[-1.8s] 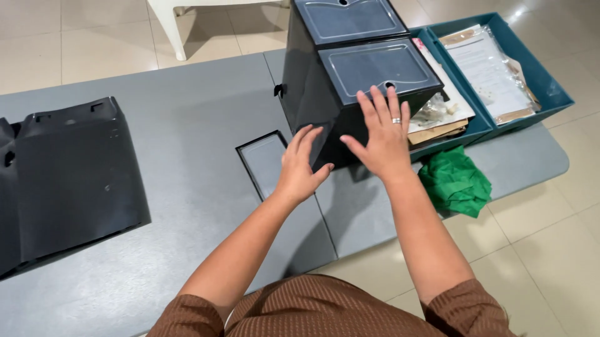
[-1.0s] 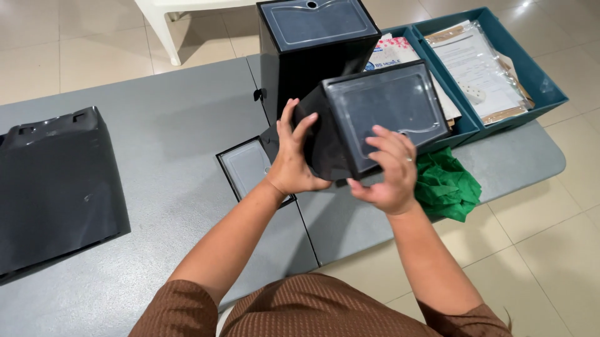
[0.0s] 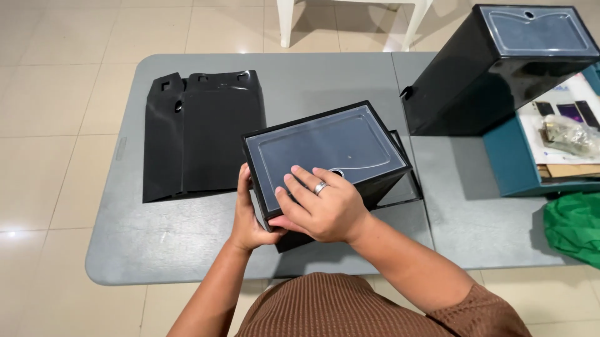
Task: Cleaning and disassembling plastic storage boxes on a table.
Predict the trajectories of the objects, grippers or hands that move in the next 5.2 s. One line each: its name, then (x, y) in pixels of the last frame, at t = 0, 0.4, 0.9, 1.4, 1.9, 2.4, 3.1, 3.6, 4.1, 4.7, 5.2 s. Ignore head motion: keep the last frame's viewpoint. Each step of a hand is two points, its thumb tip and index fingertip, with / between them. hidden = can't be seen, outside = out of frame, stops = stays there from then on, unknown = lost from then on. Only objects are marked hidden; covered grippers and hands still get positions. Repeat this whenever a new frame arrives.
black plastic storage box body: (323, 192) (298, 196) (291, 192) (299, 190) (288, 197) (286, 193) (310, 176) (296, 159) (312, 165) (311, 166) (290, 188)
clear box door with black frame: (325, 157) (312, 162) (310, 166) (324, 161) (313, 173) (322, 149) (494, 145) (451, 175) (481, 159) (411, 100) (313, 133)
left hand: (288, 231)/(251, 167) (274, 229)/(244, 164) (282, 233)/(248, 168) (285, 232)/(250, 172) (285, 231)/(246, 172) (282, 225)/(236, 169) (265, 205)/(233, 156) (336, 194)/(336, 171) (386, 201)/(388, 175) (382, 199)/(379, 180) (377, 204)/(363, 204)
right hand: (274, 219)/(282, 190) (249, 217)/(270, 193) (246, 224)/(254, 185) (250, 212)/(263, 182) (256, 160)/(263, 132) (253, 146)/(268, 100) (590, 94)/(548, 90) (520, 159)/(495, 147) (577, 123)/(536, 114) (405, 129)/(404, 53) (361, 153)/(358, 113)

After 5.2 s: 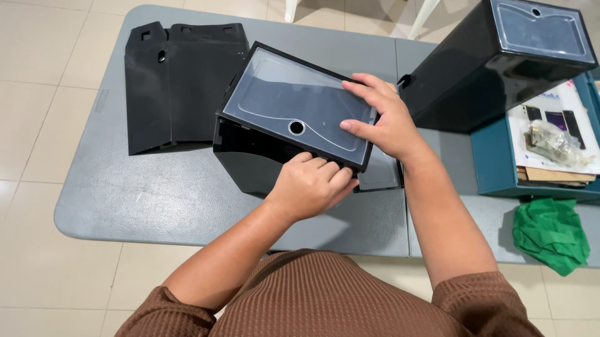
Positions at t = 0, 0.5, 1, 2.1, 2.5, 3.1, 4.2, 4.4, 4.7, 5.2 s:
black plastic storage box body: (267, 154) (265, 154) (287, 132) (282, 128) (275, 113) (274, 122) (276, 111) (273, 107) (270, 105) (275, 109)
clear box door with black frame: (298, 105) (303, 105) (399, 78) (359, 138) stops
left hand: (353, 180)/(339, 178) (349, 187)/(348, 171) (348, 182)/(348, 169) (251, 186)/(197, 155) (234, 174)/(218, 158) (277, 186)/(216, 168) (265, 175)/(210, 160) (261, 172)/(206, 156) (254, 165)/(202, 148) (248, 160)/(205, 147)
right hand: (344, 129)/(346, 87) (377, 159)/(351, 139) (432, 133)/(424, 129) (327, 200)/(345, 137) (340, 151)/(335, 133) (293, 191)/(337, 155) (294, 193)/(330, 173) (306, 198)/(326, 169) (312, 205)/(316, 177) (315, 207)/(312, 182)

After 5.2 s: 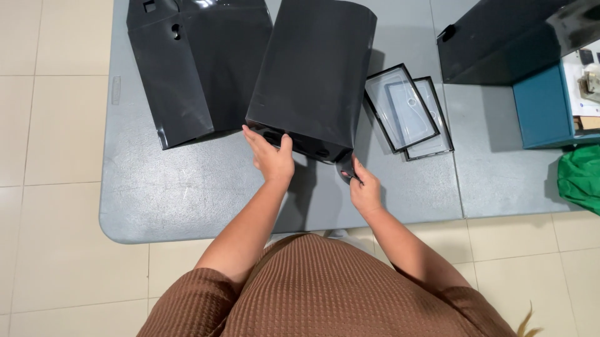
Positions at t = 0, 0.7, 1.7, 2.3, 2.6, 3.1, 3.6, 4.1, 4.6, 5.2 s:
black plastic storage box body: (312, 80) (339, 73) (345, 125) (324, 118) (329, 127) (312, 123) (228, 99) (239, 97) (298, 112) (299, 120)
left hand: (289, 137)/(242, 127) (269, 161)/(276, 134) (333, 182)/(323, 143) (286, 168)/(264, 140) (287, 178)/(280, 151) (269, 176)/(255, 162) (182, 161)/(155, 144) (208, 143)/(192, 113) (298, 162)/(285, 127) (305, 161)/(286, 128)
right hand: (356, 178)/(353, 153) (384, 161)/(385, 155) (344, 179)/(356, 151) (348, 176)/(353, 142) (346, 182)/(347, 155) (357, 159)/(360, 131) (297, 129)/(308, 101) (281, 125)/(314, 88) (350, 143)/(372, 117) (351, 154)/(366, 122)

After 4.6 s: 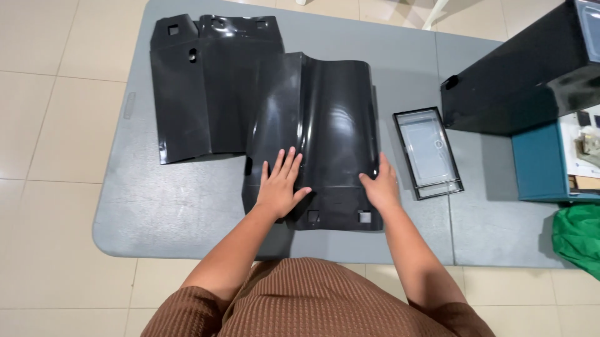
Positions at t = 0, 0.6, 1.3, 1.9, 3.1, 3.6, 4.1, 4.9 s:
black plastic storage box body: (314, 140) (308, 147) (336, 139) (332, 167) (330, 167) (327, 156) (336, 114) (272, 147)
left hand: (310, 189)/(300, 154) (316, 189)/(300, 155) (309, 179)/(263, 153) (308, 202)/(303, 173) (321, 207)/(310, 171) (292, 177)/(279, 161) (253, 166)/(242, 160) (235, 194)/(221, 181)
right hand: (361, 174)/(385, 151) (361, 185)/(378, 155) (395, 178)/(398, 151) (352, 219)/(351, 182) (347, 213)/(354, 177) (355, 200)/(355, 170) (497, 110)/(441, 96) (347, 187)/(347, 183)

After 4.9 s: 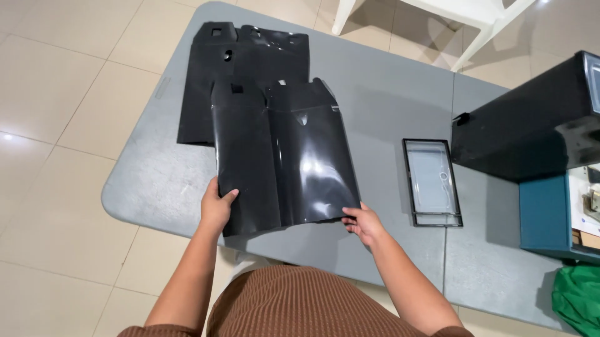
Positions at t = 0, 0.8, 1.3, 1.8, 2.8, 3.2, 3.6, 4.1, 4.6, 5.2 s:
black plastic storage box body: (283, 157) (243, 90) (258, 87) stops
black plastic storage box body: (534, 122) (534, 122) (534, 122) (559, 127) (507, 151) (497, 138) (355, 151) (288, 175) (312, 171) (336, 147)
clear box door with black frame: (593, 84) (593, 84) (593, 84) outside outside outside (487, 221) (387, 218) (403, 202) (435, 202)
left hand: (237, 192)/(227, 177) (201, 119)/(189, 92) (291, 162)/(297, 138) (429, 203)/(437, 181) (510, 203)/(494, 170) (460, 160)/(414, 136) (299, 172)/(290, 156) (226, 183)/(218, 188) (247, 190)/(248, 182) (295, 217)/(302, 162)
right hand: (346, 209)/(347, 205) (296, 156)/(313, 142) (365, 171)/(390, 155) (542, 150)/(599, 125) (560, 212)/(557, 207) (577, 224)/(578, 215) (450, 218)/(443, 215) (405, 213)/(395, 210) (407, 222)/(431, 210) (429, 212)/(439, 213)

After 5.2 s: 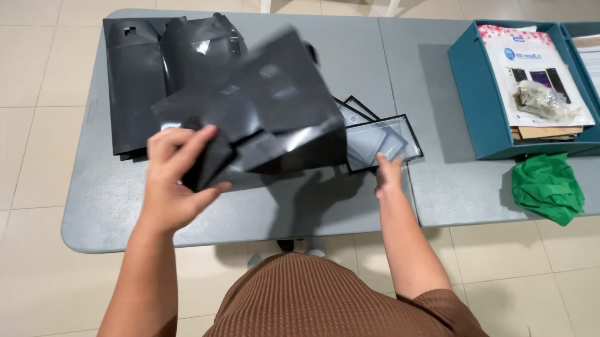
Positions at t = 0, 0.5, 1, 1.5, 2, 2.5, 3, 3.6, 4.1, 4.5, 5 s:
black plastic storage box body: (258, 112) (311, 121) (306, 124) (300, 124) (298, 122) (294, 121) (287, 130) (283, 173) (286, 186) (285, 189) (292, 190)
left hand: (225, 185)/(206, 126) (314, 162)/(290, 103) (285, 145)/(284, 107) (203, 131)/(164, 91) (232, 130)/(195, 101) (255, 163)/(201, 80) (254, 158)/(175, 96) (247, 158)/(195, 127) (255, 188)/(268, 162) (256, 199)/(266, 174) (240, 216)/(220, 201)
right hand: (381, 155)/(392, 154) (332, 139)/(335, 89) (332, 145)/(341, 88) (387, 98)/(390, 77) (354, 119)/(340, 117) (365, 115)/(405, 66) (343, 141)/(361, 88) (323, 148)/(335, 127) (316, 189)/(318, 162) (322, 193)/(336, 163) (353, 203)/(352, 186)

